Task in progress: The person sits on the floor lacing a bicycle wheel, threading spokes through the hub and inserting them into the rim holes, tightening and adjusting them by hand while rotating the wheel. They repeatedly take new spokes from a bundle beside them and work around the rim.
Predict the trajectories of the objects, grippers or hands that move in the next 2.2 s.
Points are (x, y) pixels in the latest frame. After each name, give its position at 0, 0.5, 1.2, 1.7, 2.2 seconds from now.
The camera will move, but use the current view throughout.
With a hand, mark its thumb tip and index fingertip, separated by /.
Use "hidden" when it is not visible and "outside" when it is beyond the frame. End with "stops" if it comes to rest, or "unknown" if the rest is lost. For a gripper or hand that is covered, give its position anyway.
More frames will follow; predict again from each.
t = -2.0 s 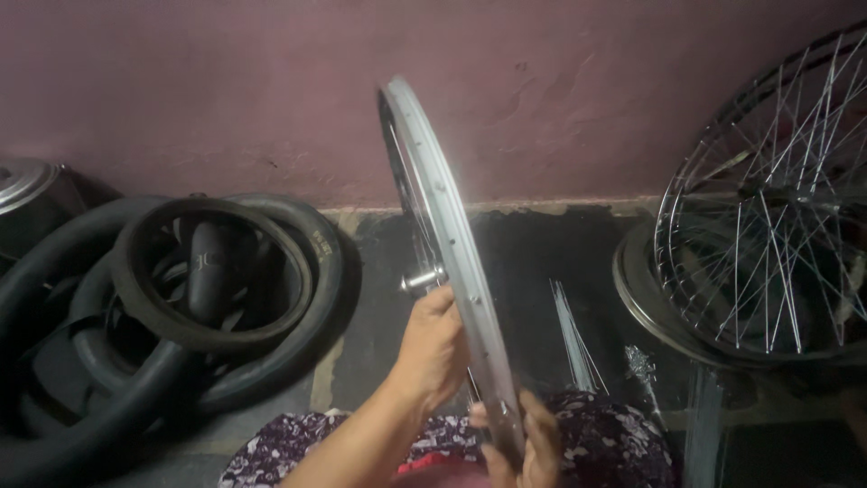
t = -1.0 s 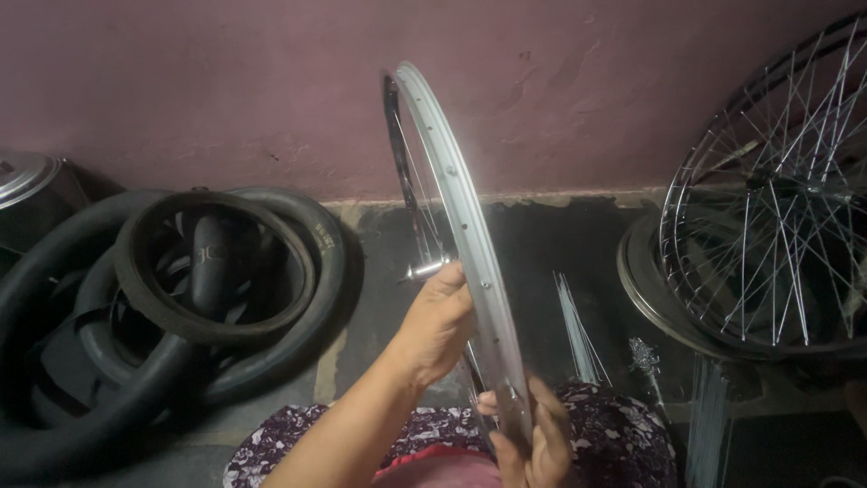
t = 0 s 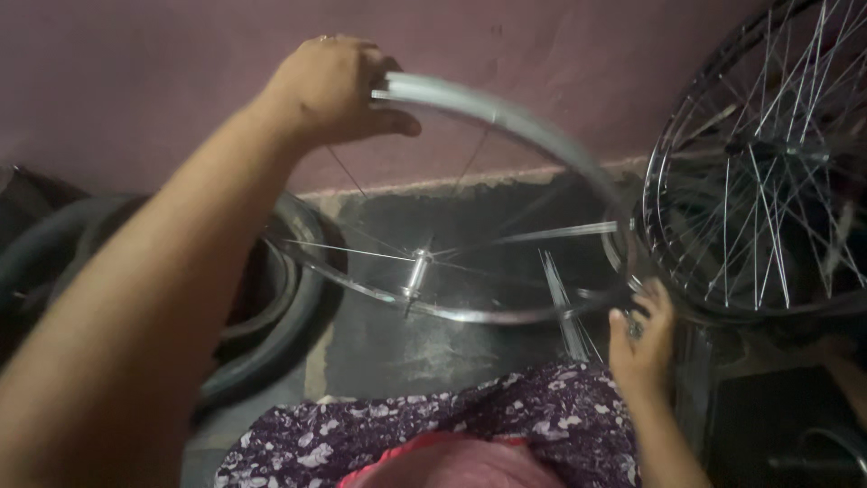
partly laced bicycle wheel: (433, 217) (411, 189) (409, 188) (405, 189) hidden
thin metal spoke: hidden hidden hidden (560, 314) (485, 284)
left hand: (413, 131)/(389, 72) (406, 89)/(378, 62) (381, 90)/(356, 62) (384, 93)/(357, 73) unknown
right hand: (612, 312)/(651, 279) (573, 338)/(583, 327) (558, 352)/(570, 346) (561, 333)/(580, 340) (502, 351)/(497, 333)

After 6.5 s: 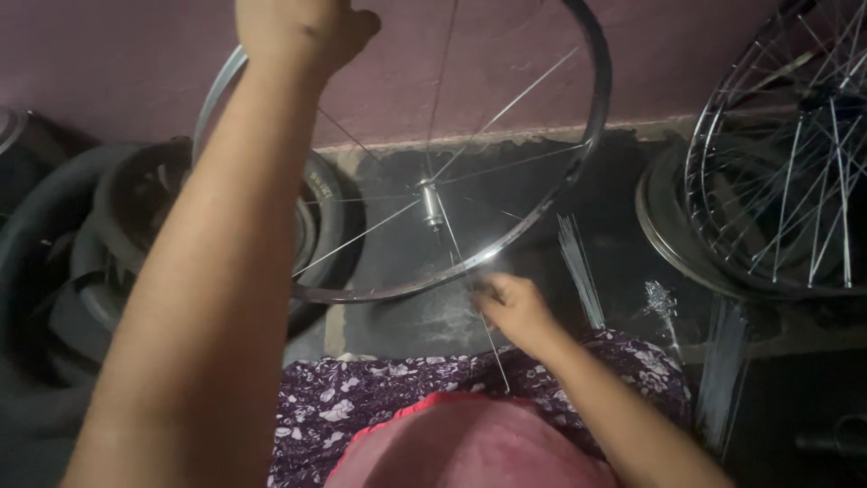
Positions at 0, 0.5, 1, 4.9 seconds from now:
thin metal spoke: (475, 298) (464, 284) (460, 256) hidden
right hand: (476, 299)/(470, 289) (461, 283)/(458, 274) (458, 258)/(454, 245) (509, 322)/(501, 297)

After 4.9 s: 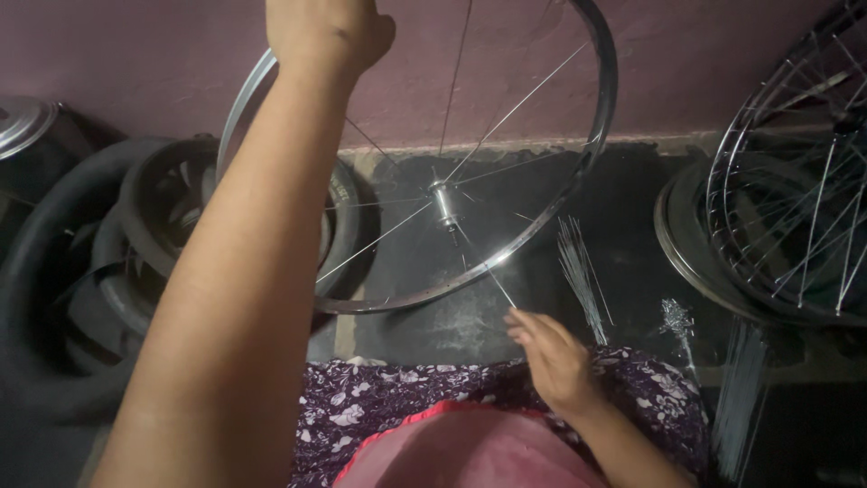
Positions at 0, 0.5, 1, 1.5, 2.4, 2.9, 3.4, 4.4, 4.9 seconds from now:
partly laced bicycle wheel: hidden (419, 152) (420, 152) (420, 151) hidden hidden (416, 150) (397, 153) (416, 151)
thin metal spoke: (481, 258) (469, 247) (468, 251) (463, 249) hidden hidden hidden hidden hidden
thin metal spoke: hidden hidden hidden hidden hidden hidden (592, 275) (465, 296) (464, 266)
right hand: (525, 335)/(518, 310) (504, 311)/(498, 288) (504, 317)/(499, 295) (498, 309)/(493, 288) (606, 281)/(620, 266) (600, 320)/(601, 318) (592, 288)/(600, 287) (479, 332)/(473, 330) (488, 331)/(481, 324)

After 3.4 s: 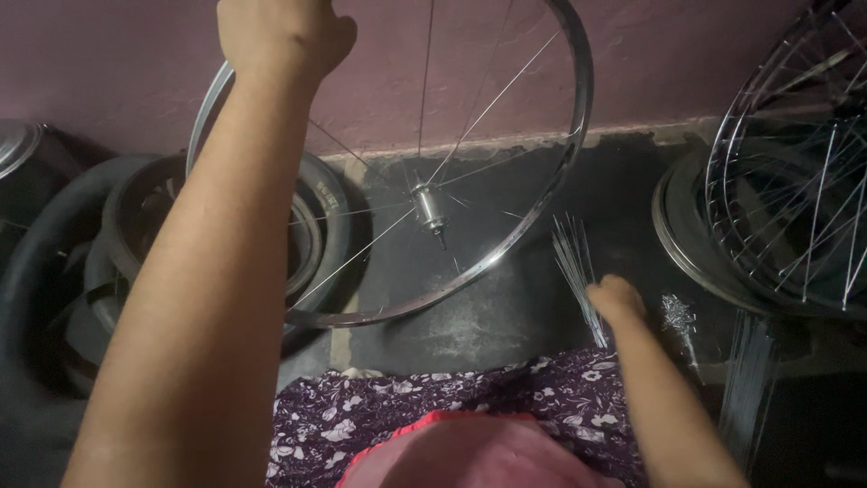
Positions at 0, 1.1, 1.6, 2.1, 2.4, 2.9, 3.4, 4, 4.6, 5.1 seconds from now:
partly laced bicycle wheel: (398, 156) (381, 159) (400, 156) (395, 156) (392, 156) (392, 157) (397, 155) stops
thin metal spoke: (591, 271) (457, 301) (456, 270) (465, 269) (457, 266) (454, 264) (459, 263) (458, 264) hidden hidden
left hand: (323, 18)/(314, 1) (242, 60)/(225, 52) (279, 39)/(266, 35) (281, 41)/(266, 33) (277, 45)/(259, 41) (277, 43)/(260, 45) (283, 39)/(274, 29) (289, 39)/(273, 34) unknown
right hand: (591, 285)/(600, 283) (473, 338)/(468, 336) (482, 336)/(475, 329) (492, 335)/(485, 329) (487, 332)/(479, 325) (484, 331)/(477, 324) (488, 332)/(481, 323) (487, 331)/(479, 323) (476, 214)/(486, 190) (522, 263)/(527, 237)

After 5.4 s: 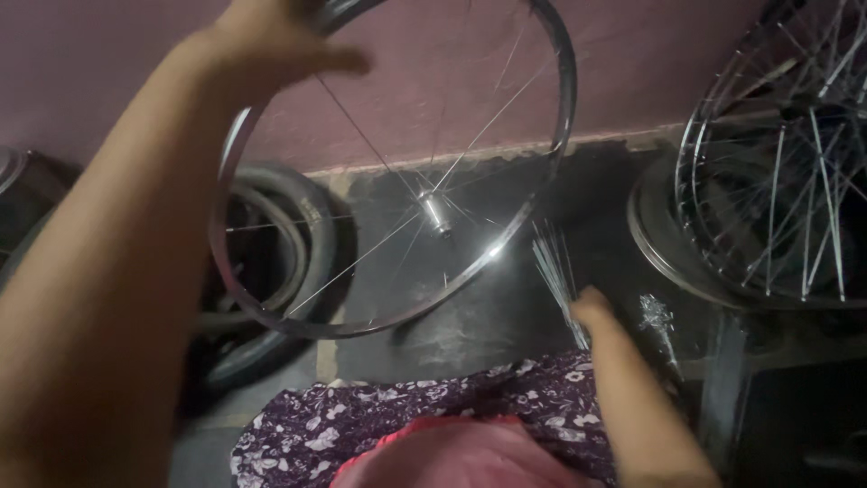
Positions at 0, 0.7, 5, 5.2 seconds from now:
partly laced bicycle wheel: (398, 163) (375, 154) (378, 192) (374, 190)
left hand: (356, 71)/(334, 11) (255, 234)/(226, 182) (305, 106)/(306, 29) unknown
right hand: (566, 293)/(576, 283) (573, 318)/(575, 311) (472, 249)/(475, 228) (543, 261)/(547, 247)

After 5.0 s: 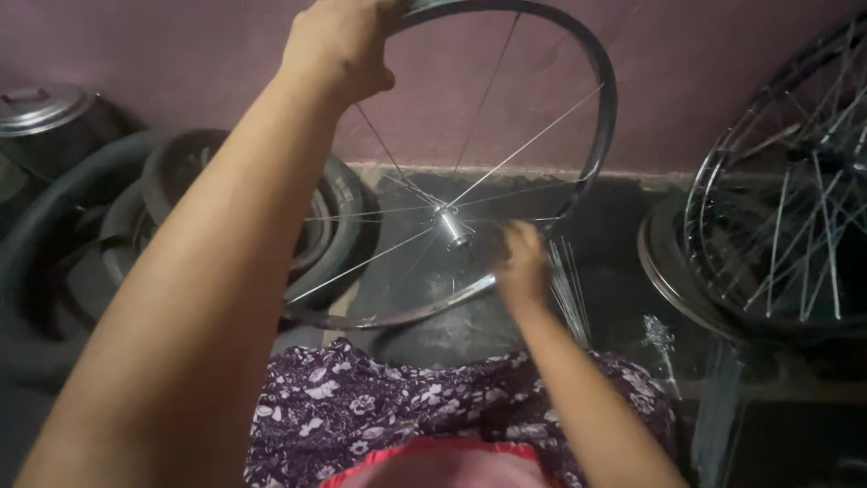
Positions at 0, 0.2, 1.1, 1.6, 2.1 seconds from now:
partly laced bicycle wheel: (427, 171) (421, 170) (401, 167) (417, 169) (408, 168)
thin metal spoke: hidden hidden (570, 287) (574, 289) (483, 317)
right hand: (497, 246)/(502, 226) (557, 276)/(561, 263) (576, 323)/(578, 320) (578, 314)/(582, 300) (489, 414)/(479, 390)

